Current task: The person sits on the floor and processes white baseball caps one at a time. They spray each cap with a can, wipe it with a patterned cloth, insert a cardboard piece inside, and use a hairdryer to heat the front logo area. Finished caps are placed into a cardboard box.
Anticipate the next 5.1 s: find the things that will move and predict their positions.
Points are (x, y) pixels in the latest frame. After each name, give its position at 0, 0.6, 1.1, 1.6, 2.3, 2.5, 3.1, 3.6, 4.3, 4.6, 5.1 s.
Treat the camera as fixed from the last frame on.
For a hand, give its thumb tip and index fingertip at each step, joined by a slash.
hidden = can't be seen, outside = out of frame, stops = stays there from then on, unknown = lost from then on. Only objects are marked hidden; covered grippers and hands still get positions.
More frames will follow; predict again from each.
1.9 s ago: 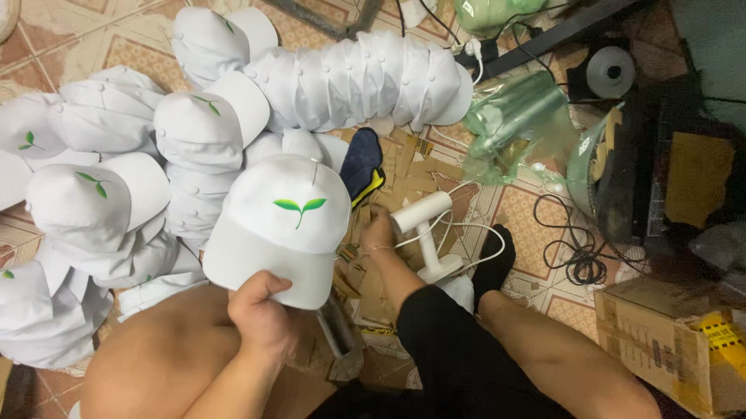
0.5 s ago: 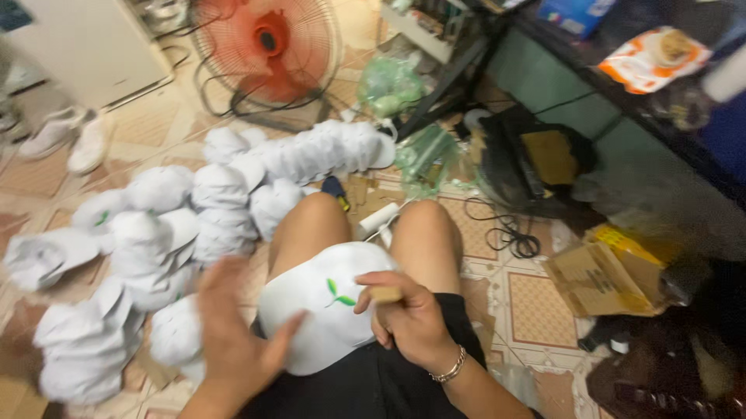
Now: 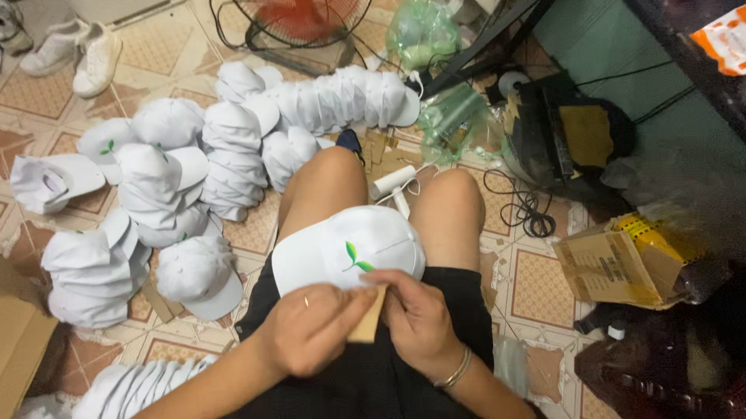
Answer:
white cap with green sprout logo: (347, 256) (349, 265) (446, 258) (463, 270) (492, 265) (531, 227) (430, 201) (477, 241) (469, 255) (471, 261) (466, 254)
small brown cardboard strip: (368, 314) (398, 279) (506, 303) (539, 331) (647, 321) (676, 328) (479, 277) (502, 208) (479, 239) (490, 238) (496, 233)
watermelon plush toy: hidden hidden (390, 217) (409, 226) (368, 262) (293, 312) (346, 260) stops
green and brown patterned cloth: hidden hidden (412, 269) (432, 276) (272, 222) (285, 230) (403, 297) stops
left hand: (345, 328)/(362, 284) (293, 264)/(273, 250) (410, 314)/(433, 272) (419, 290)/(454, 257) (334, 320)/(346, 286) (277, 316)/(291, 287) (440, 256)/(444, 251) (429, 273)/(425, 266) (432, 262)/(430, 204) (440, 252)/(428, 201) (435, 238)/(429, 195)
right hand: (384, 294)/(365, 274) (392, 288)/(400, 259) (462, 281)/(482, 288) (498, 283)/(513, 307) (581, 282)/(588, 296) (611, 283)/(613, 297) (441, 281)/(451, 294) (498, 245)/(503, 230) (454, 268)/(454, 260) (454, 269)/(447, 261) (460, 268)/(465, 245)

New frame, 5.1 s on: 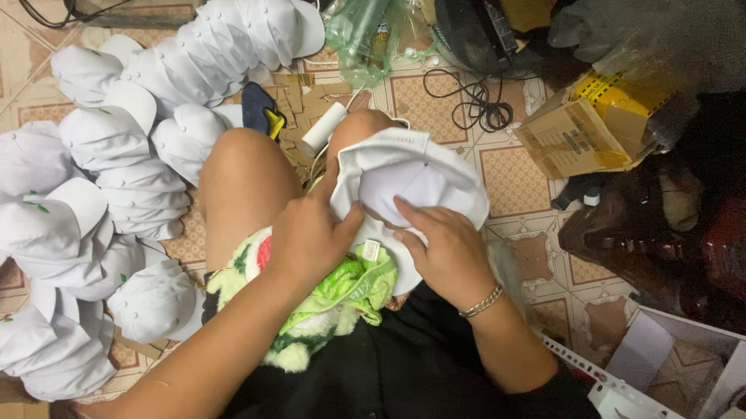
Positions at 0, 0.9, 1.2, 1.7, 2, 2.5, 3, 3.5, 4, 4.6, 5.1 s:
white cap with green sprout logo: (406, 204) (391, 184) (392, 184) (394, 207) (394, 207) (397, 199) (401, 199) (410, 192) (380, 226) (441, 254) outside
watermelon plush toy: (256, 279) (256, 279) (256, 279) (256, 279) (256, 279) (256, 279) (256, 279) (256, 279) (256, 279) (256, 279) (292, 338)
left hand: (361, 209)/(336, 157) (361, 191)/(336, 156) (344, 169)/(339, 134) (334, 193)/(343, 186) (344, 208)/(346, 186) (369, 221)/(387, 189) (387, 260)/(394, 205) (424, 279)/(424, 189) (317, 209)/(359, 201) (397, 219)/(416, 237) outside
right hand: (400, 230)/(398, 201) (425, 205)/(446, 173) (429, 198)/(440, 178) (442, 198)/(449, 209) (430, 221)/(430, 211) (457, 211)/(444, 183) (458, 196)/(459, 160) (449, 221)/(464, 209) (442, 229)/(444, 200) (317, 251)/(303, 254) (299, 289)/(297, 296)

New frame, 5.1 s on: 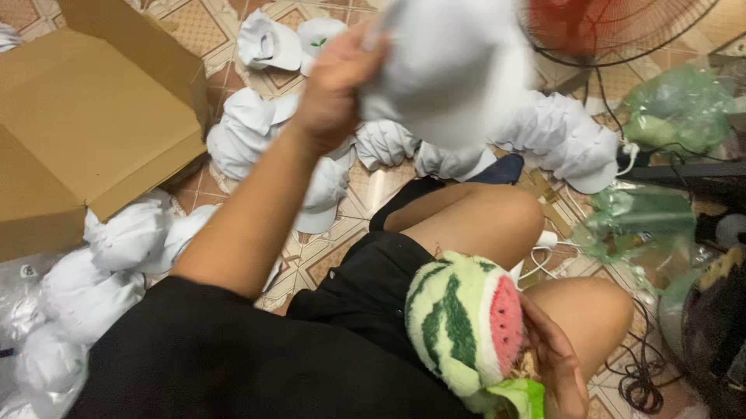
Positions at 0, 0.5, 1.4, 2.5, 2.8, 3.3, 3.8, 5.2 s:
white cap with green sprout logo: (449, 64) (303, 216) (325, 178) stops
white cap with green sprout logo: hidden hidden hidden (486, 343) (479, 334) (504, 376) outside (589, 200)
watermelon plush toy: (466, 326) (460, 281) (458, 258) (456, 260) (464, 263) (482, 284) (493, 271) (493, 271)
left hand: (379, 51)/(403, 30) (303, 195)/(310, 194) (362, 148)/(362, 142) (486, 275)/(489, 278) (498, 282)/(502, 280) (514, 298)/(529, 301) (557, 380)/(665, 376) (524, 151)/(568, 151)
right hand: (490, 305)/(469, 301) (476, 278)/(459, 279) (567, 283)/(552, 268) (488, 354)/(492, 364) (482, 355)/(486, 364) (503, 389)/(507, 390) outside (623, 297)/(649, 304)

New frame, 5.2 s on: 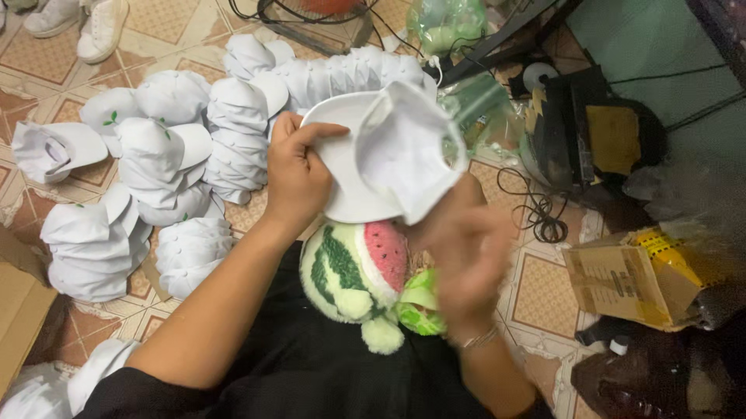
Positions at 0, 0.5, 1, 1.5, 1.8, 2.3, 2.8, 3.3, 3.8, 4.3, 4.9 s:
white cap with green sprout logo: (382, 154) (381, 154) (359, 219) (354, 229) (351, 223) (350, 190) (354, 223) (339, 234) (330, 242) (324, 243) (342, 257)
watermelon plush toy: (353, 274) (332, 291) (416, 213) (398, 217) (394, 214) (395, 178) hidden hidden hidden hidden hidden
green and brown patterned cloth: (420, 303) (420, 303) (420, 303) (420, 303) (420, 303) (443, 290) (379, 286) (376, 279) (385, 272) (381, 265) (397, 257)
left hand: (310, 149)/(338, 129) (333, 150)/(330, 111) (339, 192)/(347, 167) (329, 204)/(331, 182) (332, 204)/(338, 188) (330, 195)/(331, 149) (345, 267)/(361, 220) (339, 276)/(355, 222) (321, 265)/(339, 222) (322, 266)/(325, 211) (333, 261)/(336, 228)
right hand: (434, 213)/(452, 206) (331, 321)/(349, 240) (429, 240)/(460, 174) (400, 257)/(389, 199) (397, 268)/(407, 203) (471, 315)/(475, 296) (405, 258)/(431, 224) (356, 296)/(368, 249) (377, 277)/(372, 253) (373, 277)/(367, 250) (369, 291)/(366, 265)

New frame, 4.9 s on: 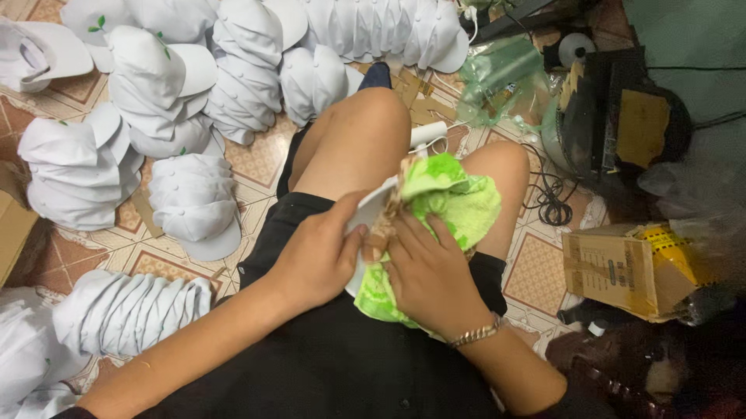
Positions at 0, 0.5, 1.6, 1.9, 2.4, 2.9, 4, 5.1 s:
white cap with green sprout logo: (371, 227) (436, 229) (379, 235) (379, 226) (424, 224) (417, 228) (398, 218) (403, 245)
watermelon plush toy: hidden (490, 184) (434, 179) (441, 208) (461, 181) hidden hidden hidden
green and brown patterned cloth: (425, 233) (502, 226) (436, 244) (405, 250) hidden hidden (439, 225) hidden
left hand: (360, 229)/(367, 193) (424, 316)/(446, 240) (366, 264)/(387, 193) (375, 262)/(385, 194) (442, 311)/(446, 231) (424, 313)/(418, 217) (395, 270)/(396, 202) (362, 262)/(401, 254)
right hand: (391, 265)/(391, 236) (416, 270)/(433, 238) (438, 264)/(440, 261) (408, 273)/(413, 267) (406, 260)/(433, 223) (417, 291)/(433, 255) (398, 296)/(401, 284) (447, 272)/(425, 253)

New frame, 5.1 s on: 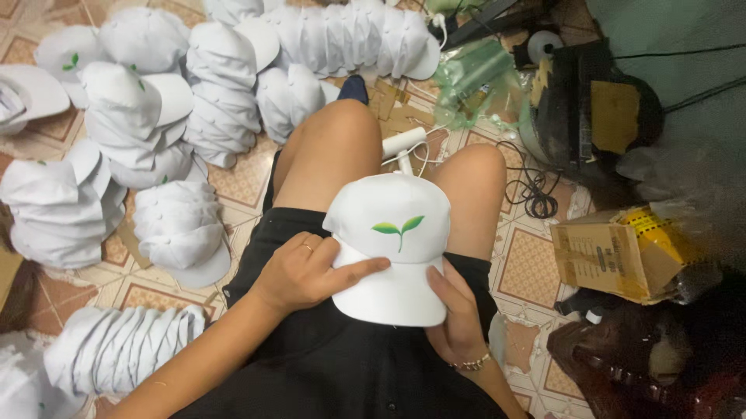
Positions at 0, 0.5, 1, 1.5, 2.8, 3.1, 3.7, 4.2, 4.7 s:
white cap with green sprout logo: (390, 247) (395, 247) (405, 188) (430, 234) (398, 245) (406, 241) (377, 210) (381, 207) (385, 207)
watermelon plush toy: hidden hidden hidden (503, 259) hidden hidden (433, 223) (424, 223) (424, 224)
green and brown patterned cloth: hidden hidden hidden hidden (426, 294) (417, 300) (391, 244) (399, 225) (402, 226)
left hand: (350, 266)/(388, 255) (309, 238)/(341, 227) (360, 242)/(390, 188) (341, 252)/(378, 240) (373, 306)/(403, 265) (362, 298)/(378, 270) (366, 259)/(347, 261) (372, 271)/(353, 270) (373, 271)/(351, 266)
right hand: (436, 270)/(414, 253) (421, 283)/(419, 244) (437, 217)/(421, 191) (443, 292)/(443, 258) (419, 228)/(434, 203) (436, 243)/(457, 209) (375, 277)/(400, 237) (365, 245)/(366, 238) (385, 268)/(385, 250)

